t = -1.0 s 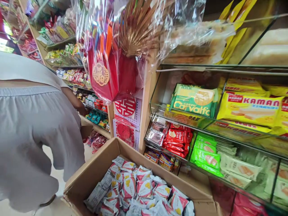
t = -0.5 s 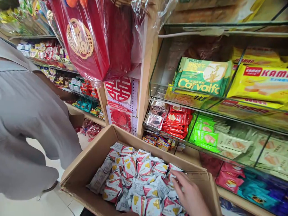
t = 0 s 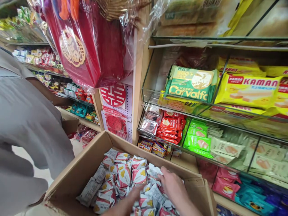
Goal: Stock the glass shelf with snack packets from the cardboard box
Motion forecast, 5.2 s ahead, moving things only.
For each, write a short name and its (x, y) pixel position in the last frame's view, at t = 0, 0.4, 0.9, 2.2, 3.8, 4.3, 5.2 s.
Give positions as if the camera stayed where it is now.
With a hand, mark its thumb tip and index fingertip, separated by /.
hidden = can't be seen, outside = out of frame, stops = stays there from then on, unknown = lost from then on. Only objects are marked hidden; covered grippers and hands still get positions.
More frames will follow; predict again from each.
white and pink snack packet: (155, 172) (157, 181) (157, 183) (155, 184) hidden (177, 156) (177, 156)
left hand: (146, 203)/(149, 190) (158, 180)/(155, 174) (150, 171)/(145, 176) (152, 181)/(151, 170) unknown
right hand: (162, 175)/(160, 177) (166, 181)/(162, 178) (165, 174)/(163, 179) (164, 182)/(160, 181) unknown

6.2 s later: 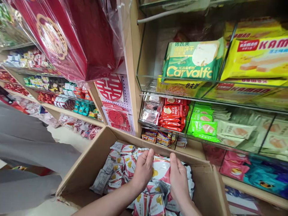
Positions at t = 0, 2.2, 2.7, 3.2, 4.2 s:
white and pink snack packet: (161, 170) (183, 141) (182, 144) stops
white and pink snack packet: hidden hidden hidden (156, 163) (168, 173)
right hand: (171, 156)/(163, 157) (184, 145)/(186, 145) (196, 149)/(197, 149) (191, 181)/(193, 169) (179, 165)/(173, 164)

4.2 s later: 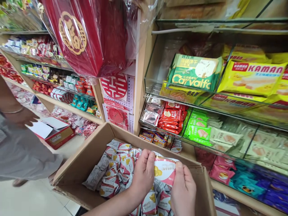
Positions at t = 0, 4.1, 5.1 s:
white and pink snack packet: (165, 170) (178, 150) (178, 150)
white and pink snack packet: hidden (148, 162) (167, 174)
left hand: (154, 153)/(153, 164) (153, 168)/(148, 164) (159, 151)/(156, 162)
right hand: (175, 164)/(169, 164) (212, 175)/(214, 172) (181, 168)/(176, 171)

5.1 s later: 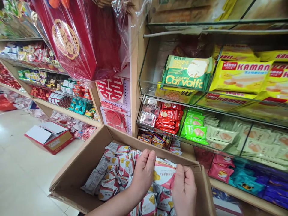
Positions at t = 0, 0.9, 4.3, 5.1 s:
white and pink snack packet: (164, 175) (170, 186) (174, 150) hidden
left hand: (155, 151)/(153, 163) (175, 185)/(172, 170) unknown
right hand: (177, 168)/(173, 171) (174, 177)/(173, 186) (176, 153)/(176, 146) unknown

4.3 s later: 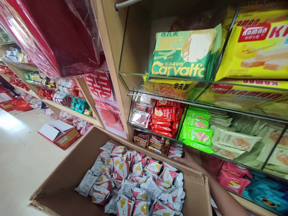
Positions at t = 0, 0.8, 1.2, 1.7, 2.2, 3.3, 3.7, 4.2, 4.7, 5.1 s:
white and pink snack packet: hidden hidden (139, 206) (135, 215) outside (211, 180) (190, 157) (176, 151) (170, 155) (170, 155)

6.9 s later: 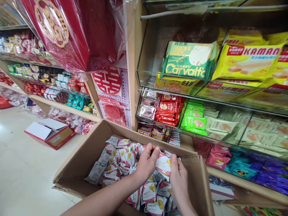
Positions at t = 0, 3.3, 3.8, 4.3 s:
left hand: (159, 147)/(156, 154) (162, 148)/(164, 141) (156, 147)/(153, 156) (157, 146)/(156, 157)
right hand: (172, 157)/(167, 161) (154, 153)/(156, 157) (166, 157)/(163, 156) unknown

